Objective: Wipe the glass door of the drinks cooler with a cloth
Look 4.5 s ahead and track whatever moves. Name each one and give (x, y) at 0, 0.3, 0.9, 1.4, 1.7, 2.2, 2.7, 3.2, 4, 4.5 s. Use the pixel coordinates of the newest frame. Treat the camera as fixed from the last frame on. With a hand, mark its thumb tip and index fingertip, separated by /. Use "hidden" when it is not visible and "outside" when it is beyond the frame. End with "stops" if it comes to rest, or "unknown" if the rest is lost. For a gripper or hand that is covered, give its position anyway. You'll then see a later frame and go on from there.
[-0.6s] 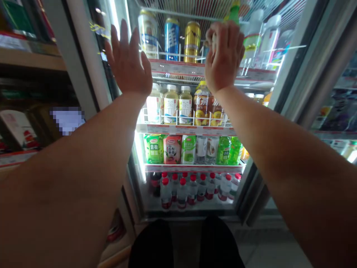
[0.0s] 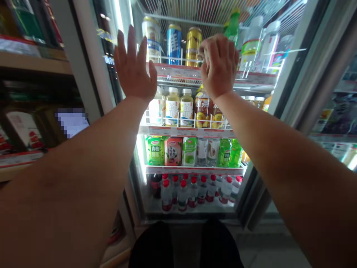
small crumpled beige cloth: (208, 48) (200, 52) (226, 40) (202, 47) (231, 20) (227, 32) (219, 43) (211, 51) (210, 52) (213, 50)
left hand: (158, 67)/(147, 38) (165, 80)/(165, 51) (168, 81)/(163, 50) (165, 75)/(157, 48) (163, 75)/(156, 48) (157, 76)/(154, 49) (163, 75)/(157, 48) (163, 74)/(155, 49) stops
right hand: (209, 61)/(200, 46) (199, 68)/(189, 58) (223, 47)/(225, 28) (201, 60)/(187, 49) (223, 38)/(220, 13) (221, 51)/(215, 32) (214, 64)/(205, 48) (208, 68)/(200, 54) (210, 67)/(206, 44) (211, 65)/(204, 50)

